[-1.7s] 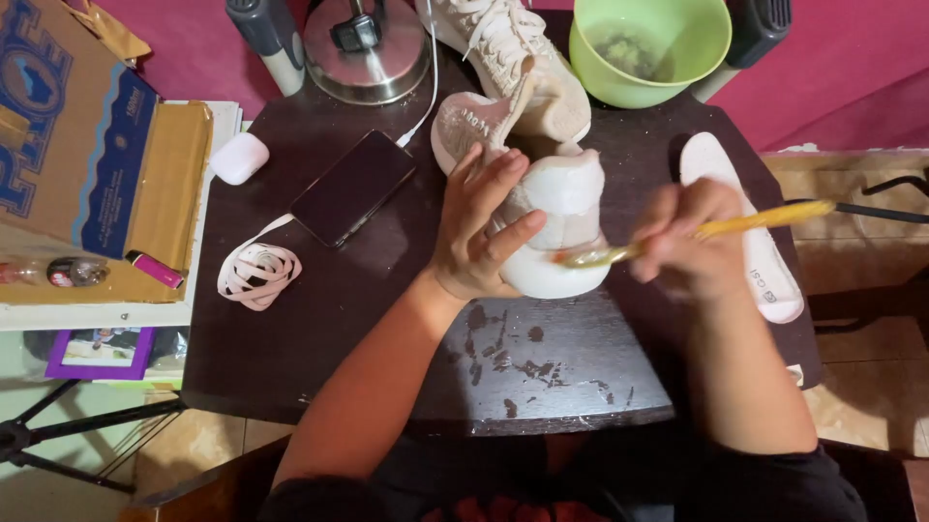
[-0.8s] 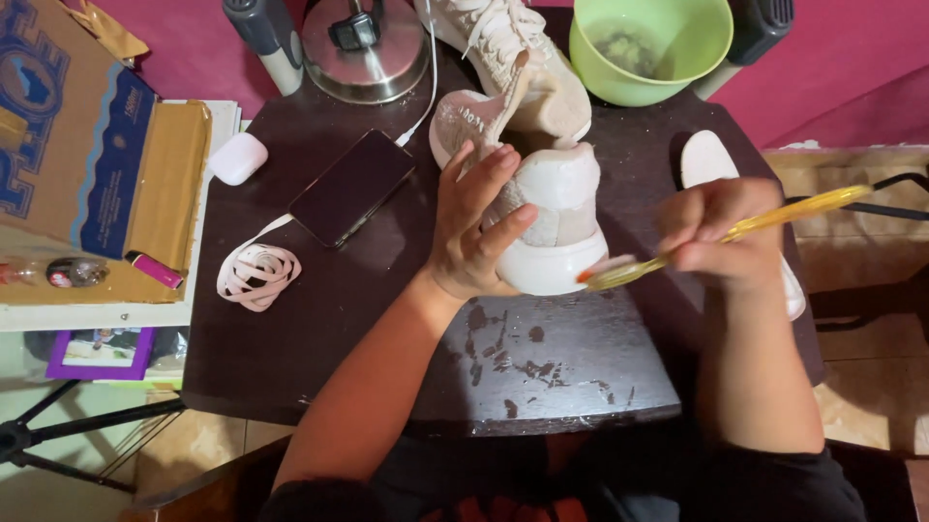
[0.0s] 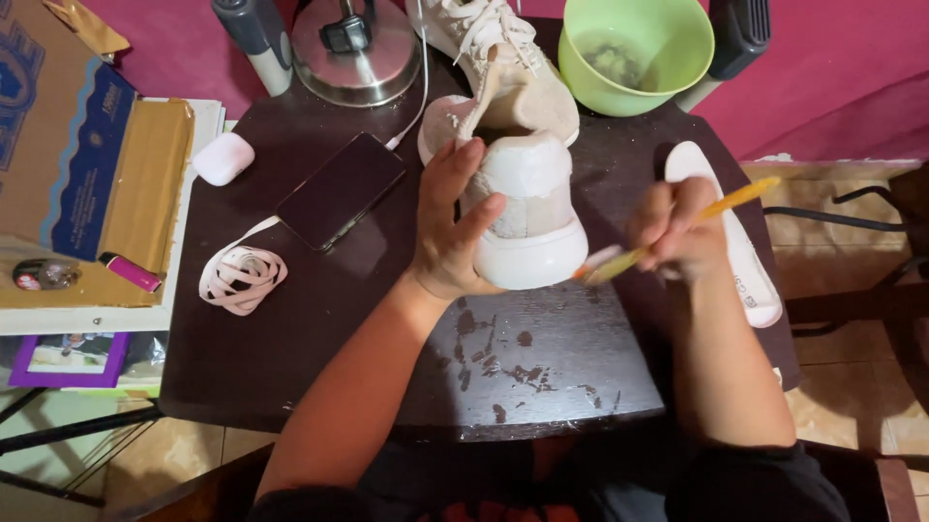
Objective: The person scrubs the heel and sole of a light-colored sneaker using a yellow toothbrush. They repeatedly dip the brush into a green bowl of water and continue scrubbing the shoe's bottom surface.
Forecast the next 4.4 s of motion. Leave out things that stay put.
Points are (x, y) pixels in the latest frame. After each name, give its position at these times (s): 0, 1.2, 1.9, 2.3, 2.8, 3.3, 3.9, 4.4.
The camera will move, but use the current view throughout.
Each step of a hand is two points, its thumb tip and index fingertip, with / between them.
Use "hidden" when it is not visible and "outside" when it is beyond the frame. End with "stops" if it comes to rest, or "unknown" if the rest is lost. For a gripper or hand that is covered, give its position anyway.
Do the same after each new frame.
yellow toothbrush: (679, 228) (679, 328) (709, 328) (657, 334) (714, 277) (743, 242) (633, 213) (641, 218)
left hand: (545, 259)/(506, 201) (542, 273)/(512, 202) (559, 254)/(516, 205) (542, 272)/(531, 215) (567, 265)/(541, 217) (567, 271)/(541, 221) (559, 301)/(536, 234) (546, 292)/(496, 212)
right hand: (659, 255)/(680, 231) (594, 341)/(618, 335) (612, 331)/(655, 327) (563, 328)/(589, 333) (632, 265)/(666, 271) (676, 240)/(733, 244) (636, 214)/(639, 201) (643, 221)/(650, 208)

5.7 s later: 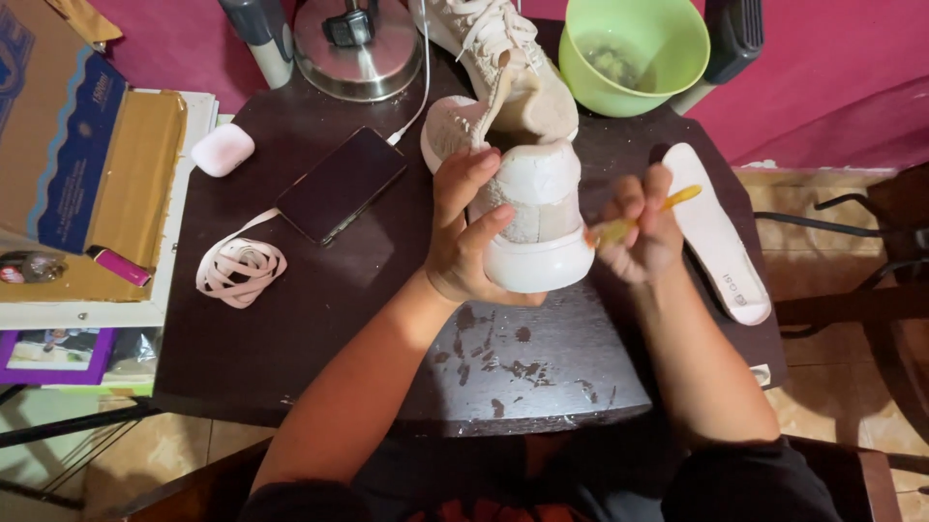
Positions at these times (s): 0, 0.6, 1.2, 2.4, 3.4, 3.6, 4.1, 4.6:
yellow toothbrush: (644, 216) (682, 221) (662, 268) (685, 313) (728, 244) (688, 257) (682, 233) (680, 246)
left hand: (556, 281)/(513, 215) (570, 291)/(544, 223) (552, 300)/(546, 221) (574, 291)/(560, 221) (577, 292)/(542, 216) (578, 296)/(543, 219) (573, 298)/(549, 216) (569, 283)/(521, 202)
right hand: (650, 217)/(652, 207) (657, 248)/(674, 230) (617, 299)/(646, 277) (598, 291)/(638, 305) (682, 239)/(733, 238) (642, 270)/(672, 261) (644, 244)/(672, 240) (642, 278)/(662, 255)

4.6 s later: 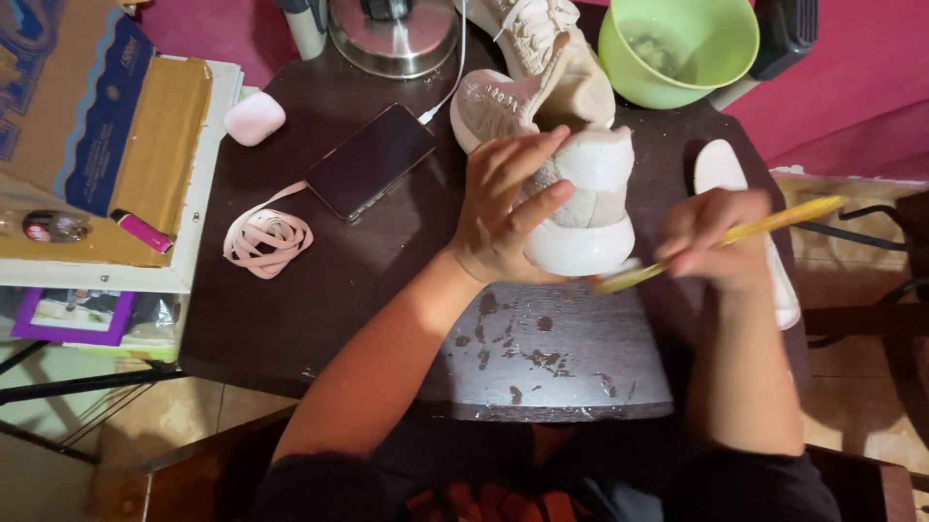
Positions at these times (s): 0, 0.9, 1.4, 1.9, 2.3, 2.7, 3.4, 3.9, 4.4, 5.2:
unlaced light-colored sneaker: (555, 162) (558, 162) (563, 161) (561, 165) (565, 171) (567, 177) (574, 181) (592, 182) (591, 176) (585, 177)
yellow toothbrush: (718, 242) (744, 280) (725, 305) (777, 258) (744, 240) (728, 252) (735, 218) (725, 216) (702, 227) (712, 242)
left hand: (603, 273)/(565, 185) (599, 289)/(577, 194) (565, 291)/(597, 207) (613, 282)/(588, 202) (603, 297)/(595, 216) (611, 307)/(599, 228) (599, 311)/(602, 239) (595, 314)/(604, 238) (600, 304)/(586, 212) (600, 315)/(594, 217)
right hand: (675, 273)/(698, 251) (655, 305)/(687, 293) (631, 322)/(653, 316) (723, 278)/(775, 264) (694, 267)/(717, 249) (675, 297)/(699, 276) (704, 250)/(725, 229) (706, 240)/(723, 217) (679, 252)/(700, 228) (683, 274)/(706, 252)

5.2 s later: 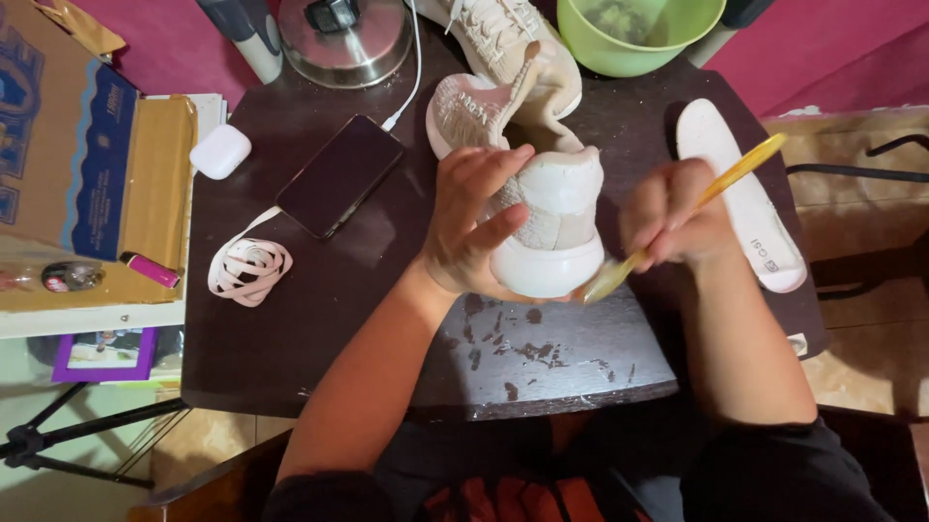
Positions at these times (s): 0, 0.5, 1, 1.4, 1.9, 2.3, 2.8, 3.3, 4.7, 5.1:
yellow toothbrush: (682, 218) (691, 223) (727, 255) (722, 280) (730, 263) (722, 255) (757, 227) (732, 248) (672, 188) (677, 217)
left hand: (568, 309)/(531, 216) (565, 313)/(550, 226) (585, 291)/(542, 204) (576, 301)/(552, 208) (588, 298)/(558, 212) (572, 303)/(548, 211) (584, 304)/(546, 212) (581, 297)/(552, 223) (558, 311)/(528, 233) (566, 318)/(523, 235)
right hand: (657, 254)/(677, 229) (651, 265)/(676, 245) (641, 290)/(680, 265) (638, 314)/(672, 295) (643, 292)/(654, 277) (645, 294)/(688, 270) (700, 259)/(737, 230) (656, 287)/(683, 267) (676, 194)/(682, 181) (666, 253)/(674, 226)

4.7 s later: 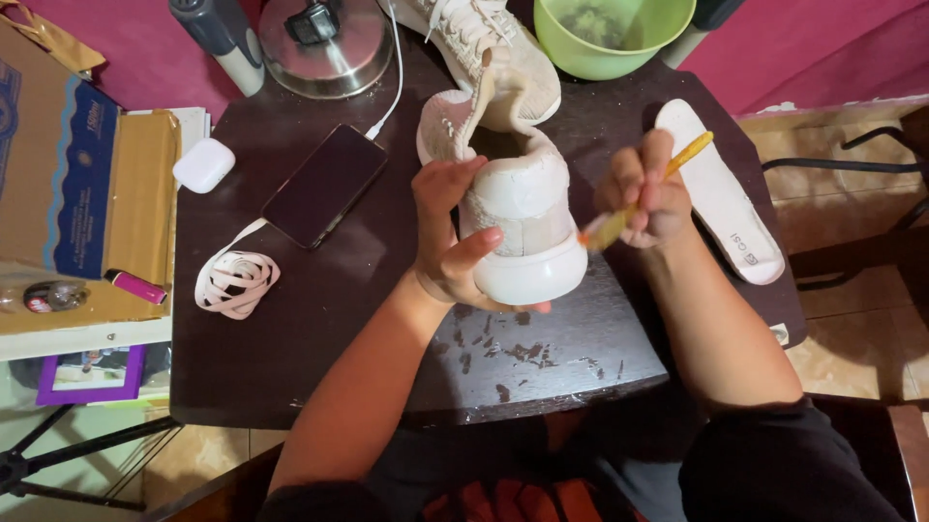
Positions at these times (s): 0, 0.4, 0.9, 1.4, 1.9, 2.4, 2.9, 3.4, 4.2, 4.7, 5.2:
unlaced light-colored sneaker: (508, 186) (508, 188) (504, 192) (520, 187) (516, 194) (521, 183) (528, 186) (521, 188) (530, 182) (528, 184) (510, 186)
yellow toothbrush: (647, 188) (654, 217) (619, 225) (697, 180) (663, 189) (723, 224) (699, 346) (700, 356) (690, 219) (681, 275) (683, 277)
left hand: (539, 313)/(505, 238) (548, 320)/(500, 240) (542, 316)/(509, 239) (553, 315)/(521, 234) (548, 325)/(543, 255) (562, 305)/(526, 228) (612, 306)/(571, 240) (599, 300)/(565, 251) (589, 298)/(571, 223) (598, 294)/(572, 196) (569, 303)/(554, 188)
right hand: (652, 194)/(657, 181) (645, 252)/(652, 225) (571, 256)/(606, 258) (718, 159)/(693, 166) (646, 205)/(649, 195) (706, 234)/(707, 222) (618, 314)/(679, 338) (574, 315)/(625, 331) (679, 232)/(713, 183) (640, 281)/(690, 266) (635, 297)/(677, 286)

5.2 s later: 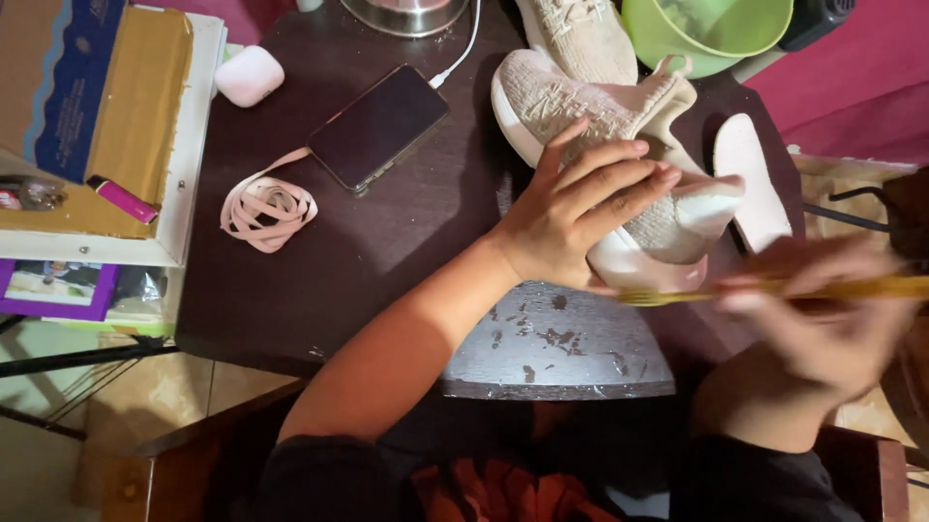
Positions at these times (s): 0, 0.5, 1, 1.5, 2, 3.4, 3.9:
unlaced light-colored sneaker: (618, 164) (618, 166) (619, 170) (635, 193) (647, 201) (613, 276) (618, 300)
yellow toothbrush: (784, 291) (799, 262) (791, 238) (798, 216) (839, 228) (786, 290) (788, 367)
left hand: (650, 297)/(671, 175) (648, 309)/(665, 190) (626, 325)/(660, 183) (586, 337)/(656, 177) (593, 340)/(667, 191) (484, 290)/(420, 251) (513, 288)/(478, 235)
right hand: (722, 303)/(775, 299) (753, 275)/(809, 262) (727, 277)/(769, 256) (746, 264)/(767, 239) (781, 259)/(823, 246) (800, 277)/(814, 280) (784, 341)/(802, 344)

